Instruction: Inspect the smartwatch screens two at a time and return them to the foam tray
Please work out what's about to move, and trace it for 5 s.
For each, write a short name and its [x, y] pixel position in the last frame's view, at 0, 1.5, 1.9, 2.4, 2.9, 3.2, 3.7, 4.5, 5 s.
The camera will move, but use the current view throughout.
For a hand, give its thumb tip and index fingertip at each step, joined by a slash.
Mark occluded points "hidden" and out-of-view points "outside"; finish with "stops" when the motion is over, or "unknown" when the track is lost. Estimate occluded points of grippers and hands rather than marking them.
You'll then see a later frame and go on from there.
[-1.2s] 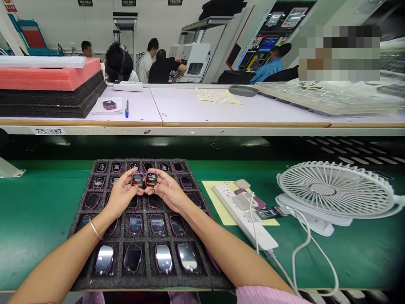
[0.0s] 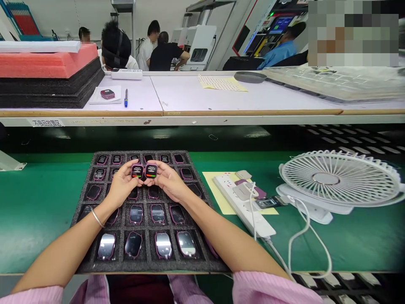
purple smartwatch: [137, 171] [140, 173] [140, 173] [137, 169] [127, 106] [121, 62] [122, 45] [134, 173] [137, 174]
purple smartwatch: [151, 171] [153, 171] [153, 172] [152, 169] [156, 102] [160, 53] [171, 29] [149, 172] [150, 173]
left hand: [142, 178]/[138, 161] [141, 176]/[140, 164] [139, 178]/[140, 163] [138, 178]/[138, 161] [136, 121]/[128, 79] [136, 84]/[120, 22] [139, 67]/outside [140, 177]/[137, 162] [140, 178]/[138, 163]
right hand: [152, 180]/[148, 163] [151, 176]/[150, 164] [154, 180]/[149, 165] [156, 162]/[149, 159] [157, 116]/[152, 84] [161, 79]/[153, 30] [171, 56]/outside [149, 179]/[144, 165] [149, 179]/[146, 166]

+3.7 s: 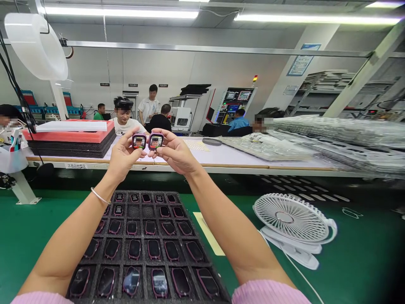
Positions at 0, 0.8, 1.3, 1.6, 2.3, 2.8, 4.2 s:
purple smartwatch: [139, 142] [137, 204] [138, 206] [139, 207] [136, 206] [136, 207] [133, 201]
purple smartwatch: [156, 142] [147, 199] [148, 198] [148, 200] [150, 199] stops
left hand: [145, 149]/[140, 128] [141, 209]/[139, 197] [141, 210]/[140, 198] [141, 211]/[140, 200] [134, 205]/[136, 199] [134, 206]/[137, 200] [137, 209]/[135, 196]
right hand: [156, 150]/[152, 132] [148, 210]/[145, 200] [148, 211]/[146, 201] [148, 212]/[146, 202] [152, 212]/[148, 201] [151, 214]/[148, 201] [150, 212]/[148, 198]

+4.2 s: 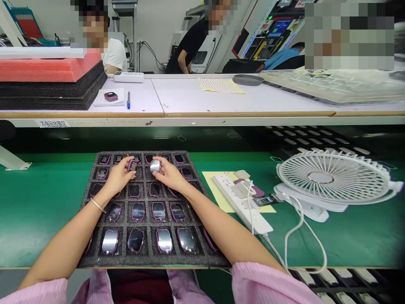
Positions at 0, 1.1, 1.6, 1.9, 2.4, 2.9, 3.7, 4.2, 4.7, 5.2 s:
purple smartwatch: [132, 165] [136, 174] stops
purple smartwatch: [155, 165] [155, 174] stops
right hand: [153, 174]/[150, 159] [164, 166]/[160, 159] [143, 195]/[135, 174] [146, 184]/[142, 177] [146, 184]/[133, 175] [139, 192]/[134, 179] [146, 181]/[143, 173] [137, 191]/[123, 183] [127, 220]/[121, 195] [140, 196]/[135, 183]

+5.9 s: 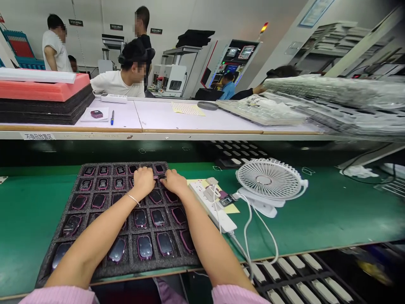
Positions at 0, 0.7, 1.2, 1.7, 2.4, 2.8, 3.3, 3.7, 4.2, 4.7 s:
purple smartwatch: [136, 179] [112, 177] [111, 184] stops
purple smartwatch: [163, 179] [124, 180] [121, 184] stops
left hand: [155, 181]/[152, 176] [123, 183]/[117, 175] [119, 187]/[117, 179] [119, 187]/[117, 175] [118, 187]/[118, 178] stops
right hand: [161, 180]/[164, 176] [126, 181]/[122, 175] [127, 187]/[121, 180] [129, 185]/[123, 178] stops

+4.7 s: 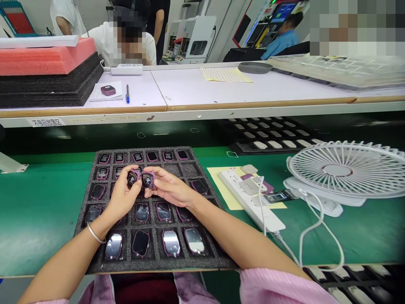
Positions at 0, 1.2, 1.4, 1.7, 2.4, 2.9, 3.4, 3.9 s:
purple smartwatch: [132, 177] [139, 175] [140, 177] stops
purple smartwatch: [147, 180] [155, 174] stops
right hand: [155, 182]/[144, 171] [155, 177]/[151, 164] [154, 178]/[151, 166] [154, 176]/[150, 167] [153, 180]/[149, 166] [155, 171]/[151, 169] [154, 177]/[151, 168] [154, 178]/[150, 168]

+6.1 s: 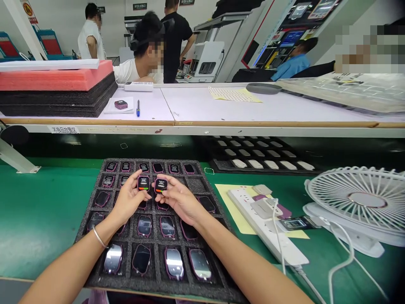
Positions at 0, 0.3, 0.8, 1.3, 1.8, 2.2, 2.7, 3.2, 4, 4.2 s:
purple smartwatch: [144, 182] [145, 182] [146, 185] [145, 185] [145, 185] [145, 185] [145, 185] [148, 186] stops
left hand: [149, 192]/[142, 170] [149, 192]/[145, 171] [150, 193]/[147, 173] [150, 193]/[147, 174] [152, 193]/[147, 174] [151, 193]/[147, 173] [152, 193]/[147, 175] [149, 193]/[149, 174] [147, 194]/[151, 178] [146, 194]/[150, 178]

